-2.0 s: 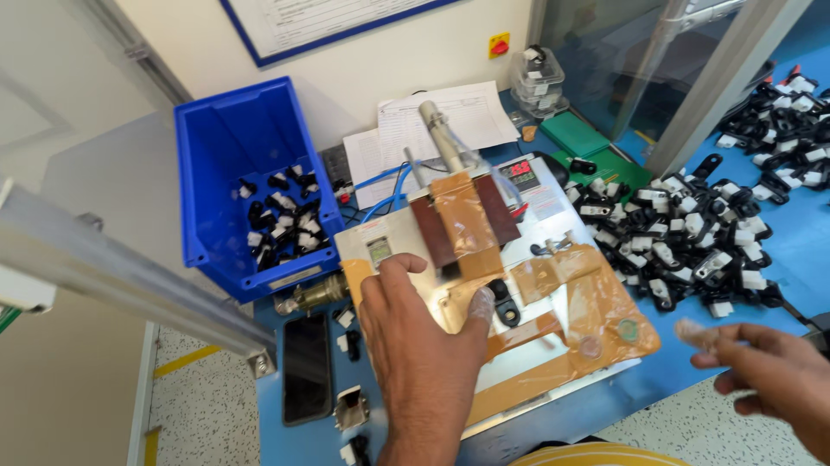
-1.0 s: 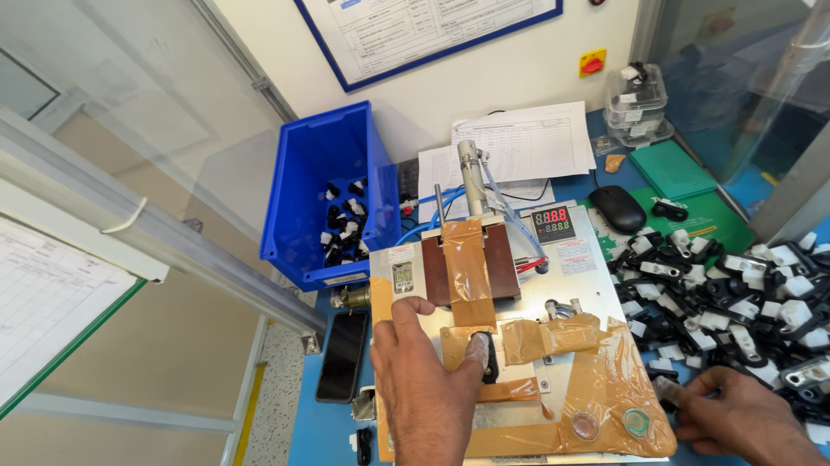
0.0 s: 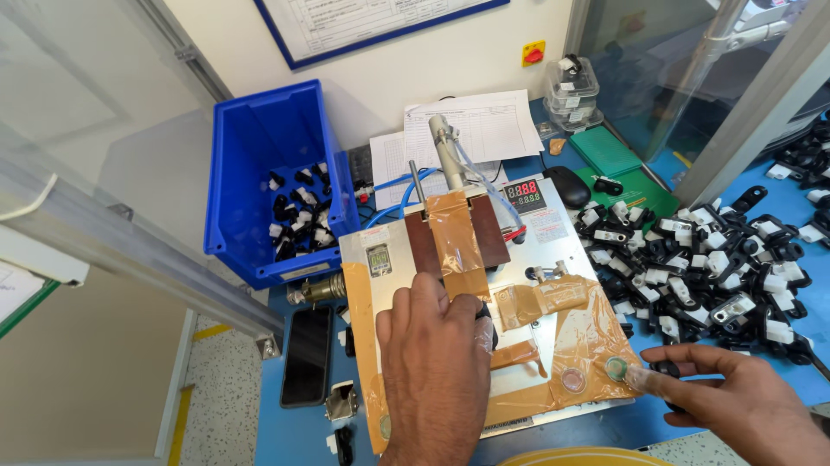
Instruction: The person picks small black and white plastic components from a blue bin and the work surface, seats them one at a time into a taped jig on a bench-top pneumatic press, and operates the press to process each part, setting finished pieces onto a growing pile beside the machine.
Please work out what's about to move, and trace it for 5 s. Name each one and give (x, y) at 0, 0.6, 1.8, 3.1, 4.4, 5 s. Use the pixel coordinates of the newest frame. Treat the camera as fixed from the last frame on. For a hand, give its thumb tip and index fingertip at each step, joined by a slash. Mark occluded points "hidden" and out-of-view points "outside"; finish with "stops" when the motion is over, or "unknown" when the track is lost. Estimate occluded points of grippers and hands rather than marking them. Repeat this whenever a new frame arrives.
black and white plastic switch part: (488, 324) (490, 323) (354, 306) hidden hidden hidden
black and white plastic switch part: (668, 379) (680, 352) (518, 325) (532, 313) (492, 314) (482, 327)
left hand: (488, 328)/(475, 306) (487, 330)/(474, 309) (352, 304)/(335, 287) (421, 425)/(383, 415) outside/(80, 32) unknown
right hand: (644, 379)/(656, 373) (638, 374)/(673, 353) (504, 328)/(522, 318) (606, 447)/(606, 375) (513, 329)/(548, 328) (646, 354)/(668, 378)

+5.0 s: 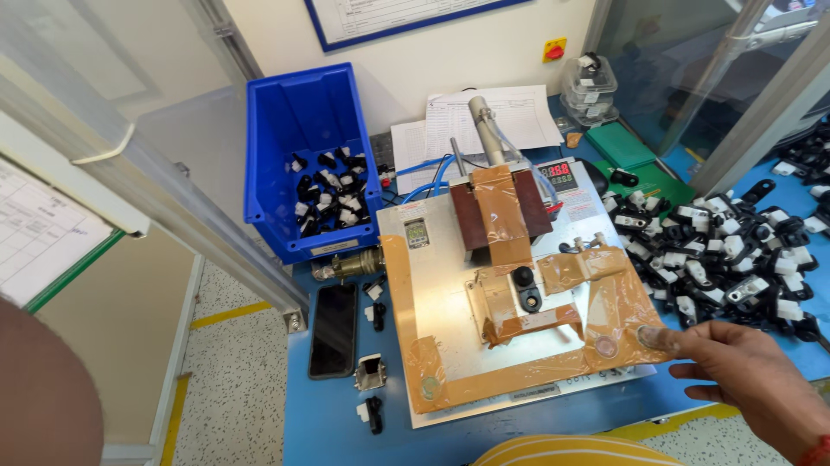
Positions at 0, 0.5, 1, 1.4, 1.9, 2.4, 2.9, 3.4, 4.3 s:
black and white plastic switch part: hidden hidden hidden hidden hidden hidden hidden (674, 317) (707, 357)
right hand: (661, 335)/(681, 358) (645, 339)/(677, 358) (645, 348)/(673, 364) (658, 352)/(677, 360) (696, 367)/(702, 376) (686, 361)/(695, 370) (659, 340)/(670, 323) (685, 325)/(678, 316) (707, 358)/(697, 346)

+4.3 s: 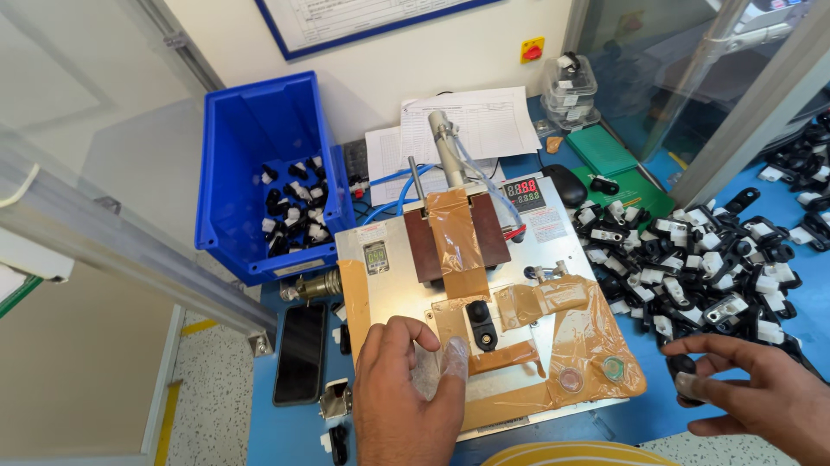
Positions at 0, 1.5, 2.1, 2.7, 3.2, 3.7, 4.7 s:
black and white plastic switch part: (481, 325) (489, 329) (333, 303) hidden hidden hidden hidden
black and white plastic switch part: (685, 378) (565, 359) (480, 326) stops
left hand: (460, 351)/(429, 343) (482, 310)/(469, 294) (341, 290)/(330, 286) (406, 343)/(384, 317) (461, 333)/(435, 318) (488, 330)/(453, 326) (474, 314)/(434, 318)
right hand: (686, 376)/(678, 361) (589, 360)/(600, 345) (486, 317)/(500, 301) (649, 368)/(672, 384) (627, 371)/(662, 380) (623, 373)/(655, 386) (665, 355)/(688, 356)

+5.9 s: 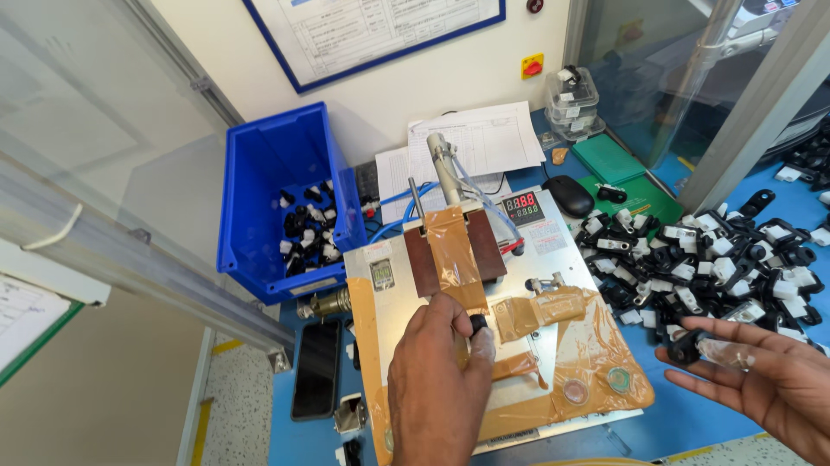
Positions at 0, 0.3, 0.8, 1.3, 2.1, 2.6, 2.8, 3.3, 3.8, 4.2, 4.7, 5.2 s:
black and white plastic switch part: (480, 331) (480, 331) (480, 331) (488, 333) (374, 384) hidden hidden hidden hidden hidden hidden hidden
black and white plastic switch part: (689, 347) (693, 394) (705, 354) (650, 443) (478, 340) stops
left hand: (485, 337)/(459, 329) (469, 357)/(443, 353) (480, 355)/(460, 336) (492, 341)/(478, 326) (369, 366)/(354, 353) (286, 224)/(266, 210) (388, 339)/(370, 311) (433, 353)/(417, 328) (463, 365)/(449, 326) (483, 364)/(466, 324) (490, 351)/(459, 334) (484, 327)/(436, 325)
right hand: (719, 349)/(694, 334) (666, 371)/(676, 368) (671, 365)/(687, 348) (666, 449)/(666, 421) (479, 328)/(493, 314) (647, 387)/(676, 376) (669, 383)/(691, 388) (669, 395)/(682, 374) (700, 458)/(651, 397) (698, 462)/(656, 395) (676, 458)/(642, 378) (690, 414)/(705, 388)

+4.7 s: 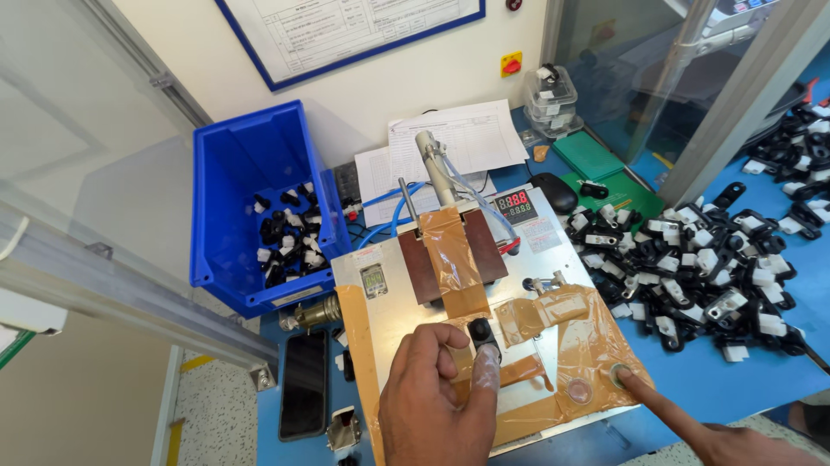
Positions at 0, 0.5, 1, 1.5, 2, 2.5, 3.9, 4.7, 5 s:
black and white plastic switch part: (484, 339) (484, 339) (484, 339) (484, 339) (484, 339) (484, 339) (415, 323) hidden hidden
black and white plastic switch part: hidden hidden hidden hidden (685, 407) (703, 453) (492, 346) stops
left hand: (492, 354)/(459, 339) (484, 330)/(436, 331) (482, 328)/(433, 327) (477, 335)/(440, 328) (475, 341)/(444, 334) (479, 360)/(454, 347) (412, 328)/(394, 313) (242, 220)/(205, 207) (423, 366)/(389, 326)
right hand: (666, 444)/(629, 368) (678, 400)/(688, 374) (674, 356)/(685, 337) (647, 289)/(652, 273) (671, 411)/(642, 349) (682, 450)/(642, 375) (504, 335)/(521, 320) (633, 431)/(645, 361) outside/(658, 380)

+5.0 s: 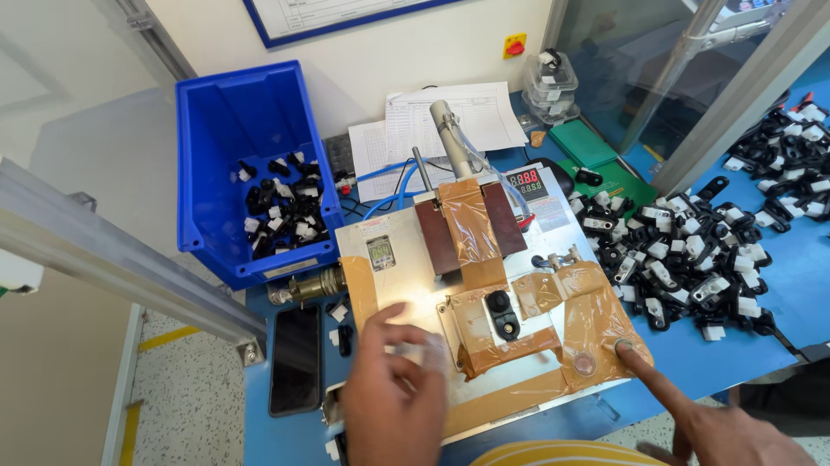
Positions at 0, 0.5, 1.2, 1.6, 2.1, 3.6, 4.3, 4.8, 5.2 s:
black and white plastic switch part: (502, 315) (502, 315) (502, 315) (502, 315) (502, 315) (502, 315) (502, 315) (509, 318) (476, 253)
black and white plastic switch part: hidden hidden hidden hidden hidden (650, 439) (627, 427) (620, 428) (532, 323)
left hand: (432, 338)/(396, 298) (500, 328)/(480, 287) (500, 315)/(465, 309) (494, 309)/(457, 312) (486, 305)/(447, 308) (496, 321)/(482, 294) (499, 318)/(485, 290) (492, 321)/(487, 298) (448, 251)/(445, 231)
right hand: (646, 448)/(635, 358) (645, 430)/(624, 360) (641, 415)/(609, 342) (646, 412)/(641, 352) (674, 312)/(683, 289) (643, 435)/(618, 371) (656, 444)/(628, 379) (641, 420)/(616, 396) (545, 323)/(555, 307)

